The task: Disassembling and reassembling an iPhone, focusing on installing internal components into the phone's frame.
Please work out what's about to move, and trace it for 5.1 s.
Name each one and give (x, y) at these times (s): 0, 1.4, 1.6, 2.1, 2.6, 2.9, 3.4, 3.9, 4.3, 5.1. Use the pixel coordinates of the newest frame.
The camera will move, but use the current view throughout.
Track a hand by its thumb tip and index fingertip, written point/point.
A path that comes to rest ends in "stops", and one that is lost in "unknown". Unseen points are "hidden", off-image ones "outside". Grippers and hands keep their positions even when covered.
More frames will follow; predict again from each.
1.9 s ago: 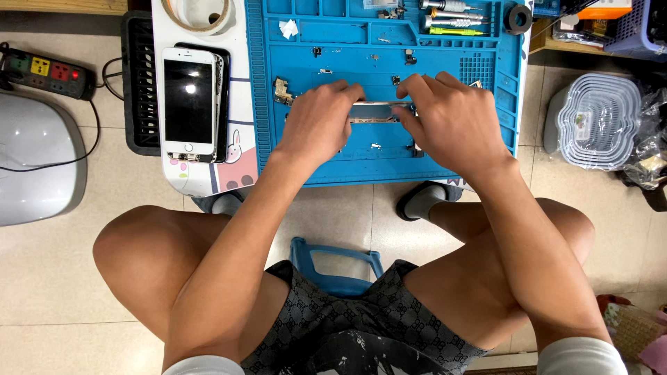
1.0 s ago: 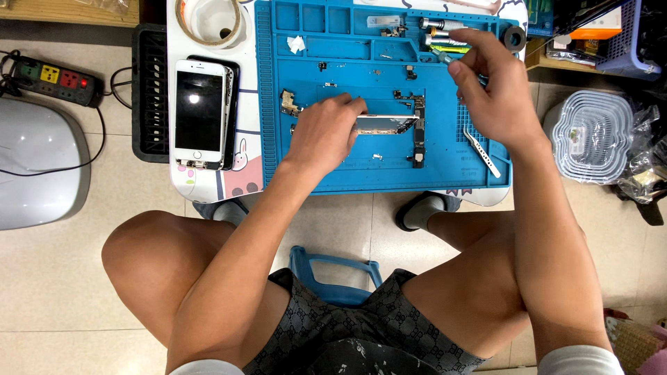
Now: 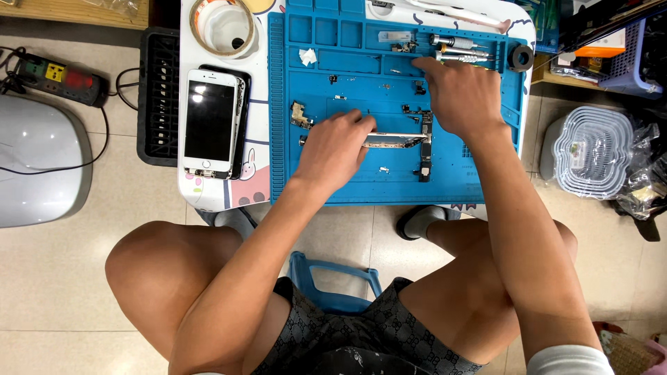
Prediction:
teal precision screwdriver: hidden (449, 126) (430, 134) (415, 137) (416, 137) (415, 138) (410, 135) hidden hidden hidden
right hand: (431, 73)/(418, 60) (430, 130)/(433, 124) (419, 134)/(421, 129) (410, 137)/(412, 133) (412, 136)/(412, 131) (411, 137)/(411, 134) (411, 130)/(413, 129) (403, 131)/(406, 131) (399, 136)/(398, 133) (398, 135)/(405, 128)

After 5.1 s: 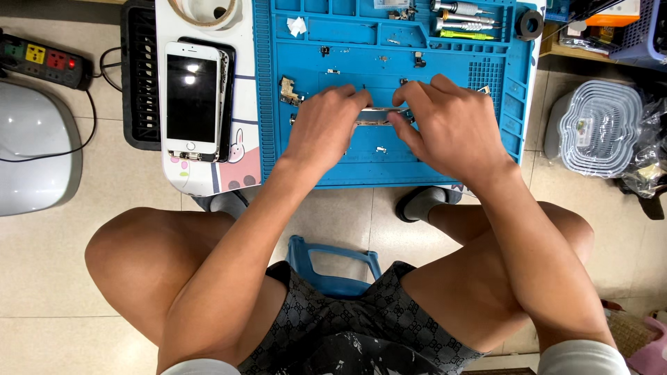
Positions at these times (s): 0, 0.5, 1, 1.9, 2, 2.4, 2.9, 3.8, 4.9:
teal precision screwdriver: hidden (408, 117) (497, 53) hidden hidden hidden (469, 41) (400, 138) (395, 141)
right hand: (394, 110)/(401, 102) (402, 112)/(402, 100) (481, 49)/(499, 49) (433, 44)/(426, 33) (432, 45)/(424, 33) (437, 48)/(421, 33) (443, 46)/(457, 31) (405, 135)/(395, 125) (397, 120)/(395, 128)

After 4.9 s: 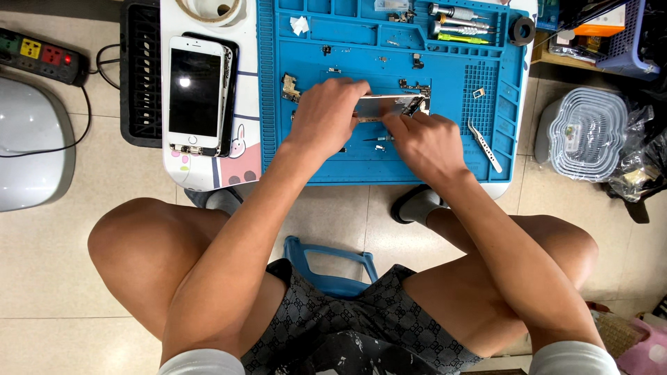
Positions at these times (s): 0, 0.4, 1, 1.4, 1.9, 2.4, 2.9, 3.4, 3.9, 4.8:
teal precision screwdriver: (393, 139) (391, 133) (418, 122) (430, 31) (417, 26) (436, 87) (410, 108) (395, 107) (397, 105) hidden
left hand: (350, 116)/(369, 89) (351, 116)/(369, 87) (353, 117)/(368, 92) (343, 112)/(362, 106) (346, 111)/(359, 107) (342, 111)/(363, 101) (338, 110)/(365, 100) (337, 113)/(365, 96) (339, 110)/(366, 93) (345, 114)/(363, 97)
right hand: (395, 118)/(393, 126) (398, 116)/(397, 126) (413, 112)/(410, 106) (413, 33)/(410, 35) (402, 25)/(396, 24) (435, 87)/(426, 81) (397, 103)/(396, 104) (384, 105)/(384, 104) (384, 105)/(386, 104) (371, 113)/(369, 109)

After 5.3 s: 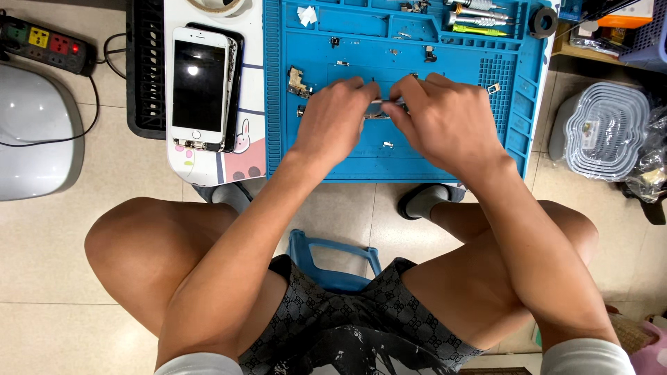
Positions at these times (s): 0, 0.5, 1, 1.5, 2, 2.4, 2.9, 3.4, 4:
teal precision screwdriver: hidden hidden hidden (411, 105) (506, 45) (461, 21) (458, 33) (450, 28) (447, 28)
right hand: (394, 102)/(399, 97) (398, 112)/(390, 100) (395, 106)/(389, 104) (407, 103)/(404, 93) (476, 43)/(506, 39) (466, 27)/(457, 12) (444, 21)/(441, 16) (436, 19)/(432, 17) (432, 19)/(435, 19)

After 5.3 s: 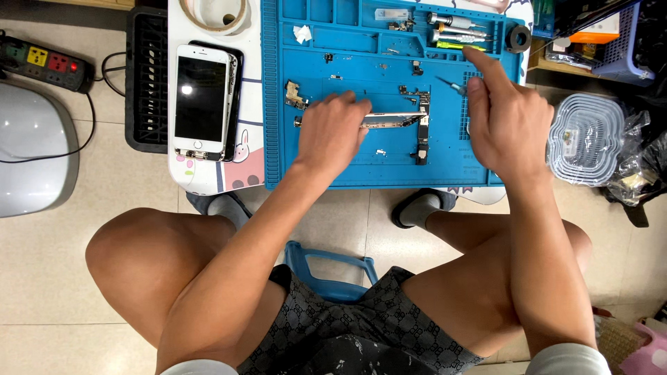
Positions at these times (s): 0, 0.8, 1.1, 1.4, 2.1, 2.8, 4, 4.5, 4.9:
teal precision screwdriver: (463, 91) (416, 114) (408, 112) (409, 110) (412, 113) (412, 113) hidden hidden hidden
right hand: (474, 79)/(471, 49) (406, 113)/(406, 110) (399, 111)/(401, 108) (400, 108)/(401, 106) (403, 111)/(405, 107) (401, 110)/(403, 107) (392, 117)/(393, 112) (385, 118)/(387, 116) (388, 118)/(397, 114)

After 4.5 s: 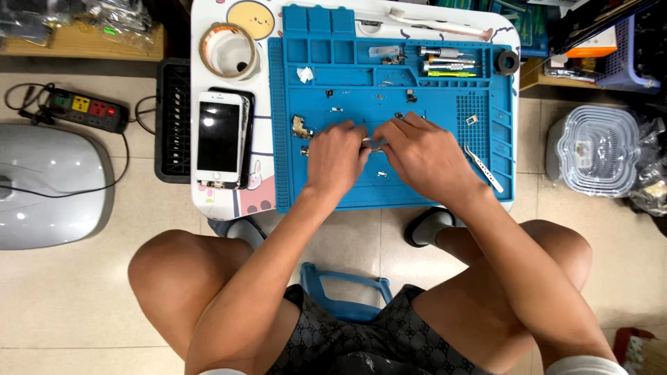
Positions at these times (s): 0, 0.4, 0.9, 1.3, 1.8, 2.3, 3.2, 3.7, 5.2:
teal precision screwdriver: hidden hidden (392, 141) (394, 142) (450, 124) (453, 70) (429, 81) (420, 75) hidden
right hand: (382, 143)/(383, 141) (384, 143)/(392, 139) (390, 143)/(391, 134) (393, 143)/(393, 134) (430, 123)/(427, 121) (457, 76)/(450, 56) (423, 79)/(414, 68) (410, 69)/(411, 70) (394, 156)/(392, 156)

